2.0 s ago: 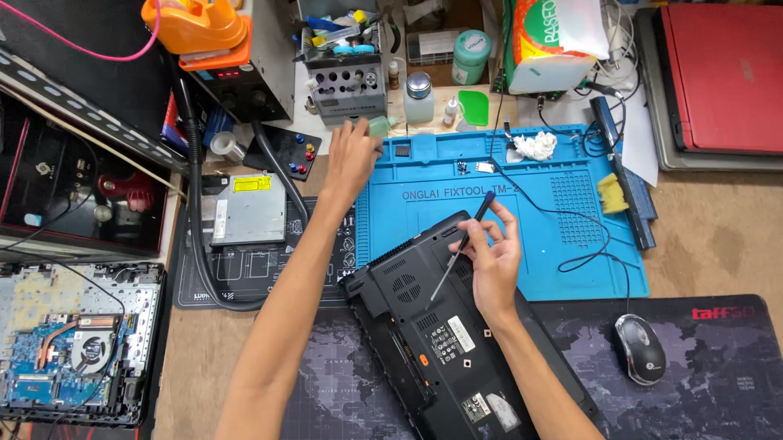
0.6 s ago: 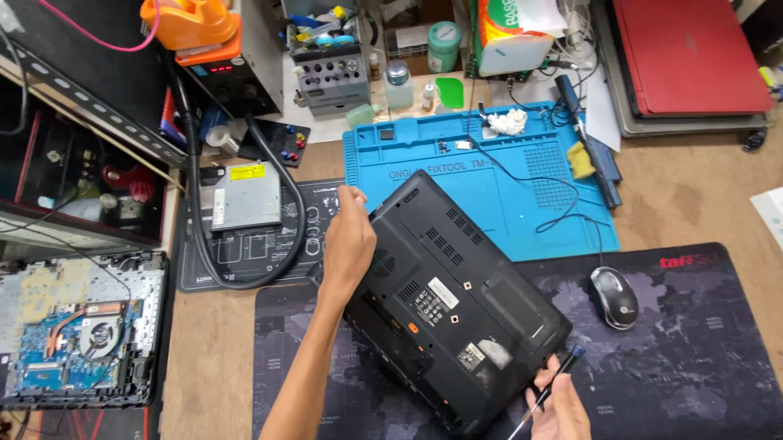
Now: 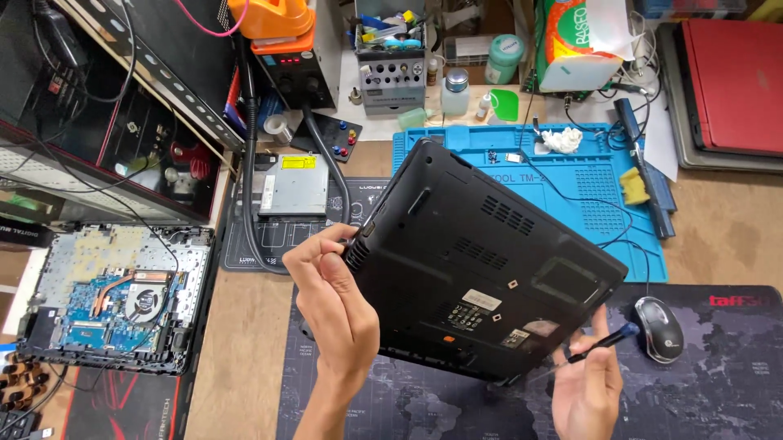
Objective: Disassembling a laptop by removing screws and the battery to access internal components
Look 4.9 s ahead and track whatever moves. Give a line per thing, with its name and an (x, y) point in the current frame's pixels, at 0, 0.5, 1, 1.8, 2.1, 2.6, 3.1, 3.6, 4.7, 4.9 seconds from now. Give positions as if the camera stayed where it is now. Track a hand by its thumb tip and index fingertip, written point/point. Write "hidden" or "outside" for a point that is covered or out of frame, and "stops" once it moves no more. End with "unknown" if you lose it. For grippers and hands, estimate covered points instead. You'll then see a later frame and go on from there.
black laptop: (480, 266) (470, 267) (426, 278) (425, 276) (431, 269) (431, 229) (440, 237) (451, 245) (451, 289) (449, 291)
black screwdriver with blue cap: (580, 356) (567, 373) (571, 348) (594, 338) (600, 309) (609, 253) (598, 264) (601, 278) (547, 262) (535, 260)
left hand: (326, 258)/(337, 254) (302, 244)/(314, 241) (287, 271)/(292, 266) (290, 289)/(294, 287) (294, 287)/(300, 287) (284, 250)/(289, 251) (293, 252)/(299, 253) (305, 252)/(310, 251) (353, 288)/(364, 292) (353, 290)/(363, 297)
right hand: (605, 351)/(572, 356) (595, 359)/(569, 370) (596, 333)/(569, 350) (615, 332)/(586, 354) (618, 301)/(597, 326) (635, 233)/(611, 268) (618, 245)/(602, 272) (619, 266)/(599, 295) (555, 273)/(559, 306) (545, 278)/(556, 310)

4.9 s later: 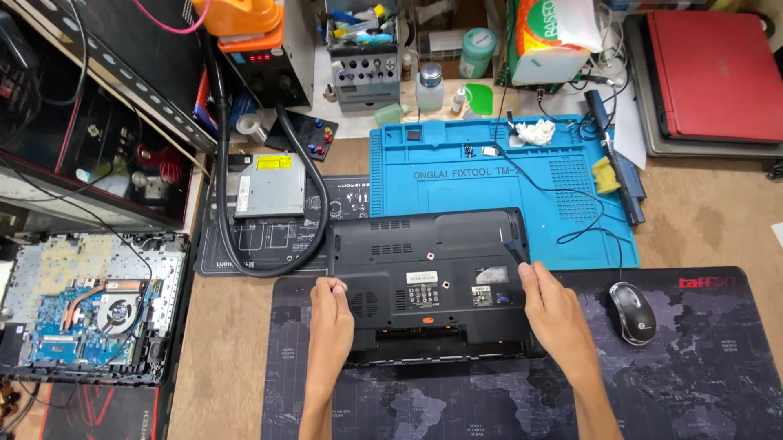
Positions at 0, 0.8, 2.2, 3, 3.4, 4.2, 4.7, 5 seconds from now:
black screwdriver with blue cap: (514, 252) (530, 288) (474, 287) (466, 281) hidden hidden hidden hidden
left hand: (335, 289)/(345, 296) (437, 296)/(444, 303) (441, 287)/(452, 271) (455, 294)/(469, 271) (454, 293)/(469, 276) (448, 291)/(463, 284) (458, 293)/(457, 282) (449, 290)/(465, 285)
right hand: (524, 268)/(536, 300) (546, 288)/(552, 278) (473, 293)/(462, 278) (572, 297)/(594, 284) (618, 310)/(632, 290) stops

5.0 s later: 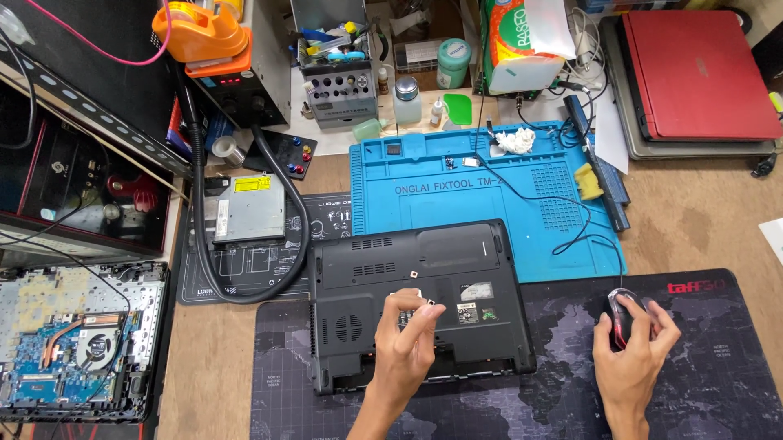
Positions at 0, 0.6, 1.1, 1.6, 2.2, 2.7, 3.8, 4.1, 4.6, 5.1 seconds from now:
black screwdriver with blue cap: hidden hidden (437, 298) (418, 309) (423, 300) (466, 301) (493, 280) (493, 281) (500, 277) (491, 279)
left hand: (428, 310)/(441, 305) (450, 312)/(438, 294) (427, 310)/(418, 280) (425, 321)/(417, 278) (427, 314)/(420, 289) (434, 322)/(423, 289) (353, 148)/(364, 144) (354, 146)/(363, 139) (398, 233)/(399, 216) (413, 288)/(416, 292)
right hand: (606, 319)/(622, 298) (610, 319)/(634, 308) (448, 338)/(462, 319) (422, 328)/(424, 314) (419, 313)/(435, 300) (461, 299)/(454, 294) (507, 275)/(546, 263) (508, 276)/(548, 264) (528, 274)/(560, 265) (516, 278)/(553, 271)

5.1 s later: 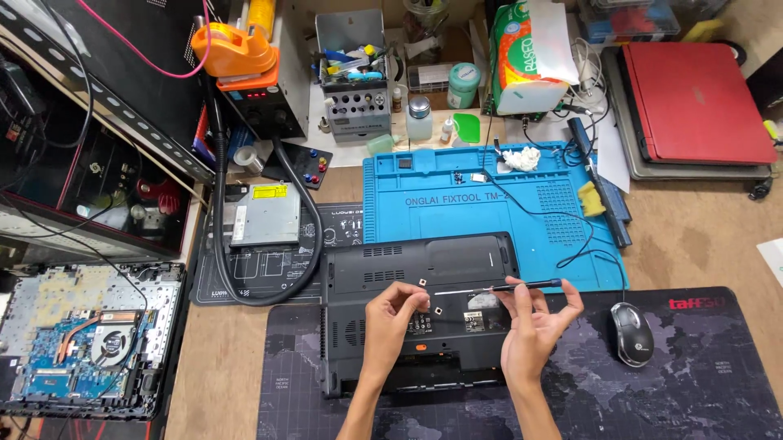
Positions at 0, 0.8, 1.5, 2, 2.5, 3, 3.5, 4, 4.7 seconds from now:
black screwdriver with blue cap: (499, 288) (511, 287) (545, 206) (542, 210) (542, 205) (534, 206) stops
left hand: (424, 295)/(427, 299) (434, 300)/(430, 278) (465, 311)/(455, 275) stops
right hand: (523, 289)/(559, 283) (537, 285)/(575, 281) (548, 208)/(569, 187) (532, 206)/(565, 193) (557, 193)/(566, 183) (546, 196)/(562, 184) (533, 199)/(567, 192) (550, 199)/(562, 193) (537, 206)/(556, 196)

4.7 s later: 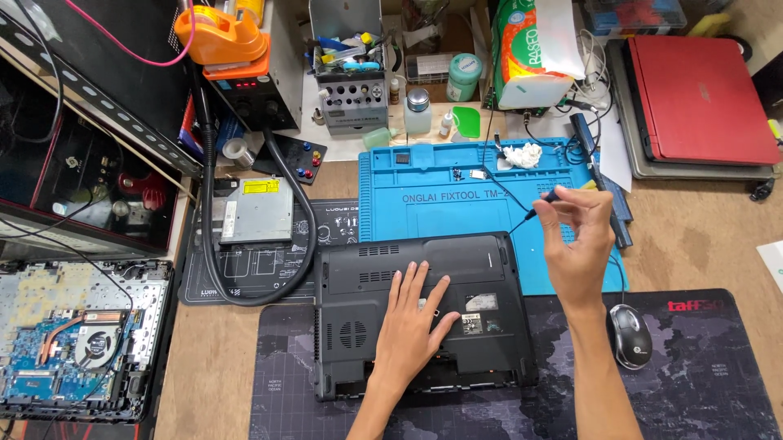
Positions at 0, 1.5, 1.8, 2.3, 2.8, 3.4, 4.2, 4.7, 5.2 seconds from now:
right hand: (539, 206)/(559, 196) (552, 202)/(571, 197) (550, 199)/(571, 195) (531, 199)/(547, 190) (538, 188)/(558, 181) (526, 193)/(547, 182) (536, 192)/(563, 183) (549, 192)/(577, 185) (526, 200)/(552, 183)

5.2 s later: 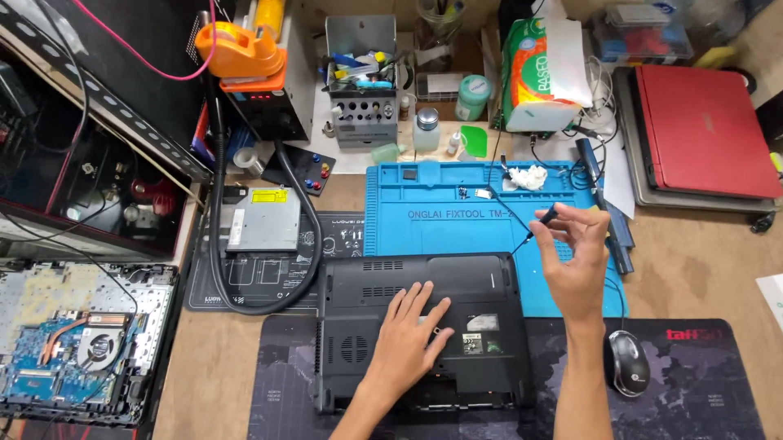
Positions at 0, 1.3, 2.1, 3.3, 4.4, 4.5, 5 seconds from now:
black screwdriver with blue cap: (533, 232) (531, 228) (503, 278) (500, 281) (555, 278) (591, 276) (564, 277)
left hand: (450, 329)/(448, 301) (372, 172)/(380, 170) (417, 287)/(421, 287) (428, 292)/(439, 291) (444, 302)/(435, 266) (446, 302)/(439, 271) (457, 299)/(455, 279)
right hand: (535, 227)/(561, 212) (529, 228)/(551, 211) (533, 278)/(565, 275) (519, 277)/(557, 273) (578, 277)/(626, 280) (619, 278)/(668, 285) (569, 277)/(594, 259)

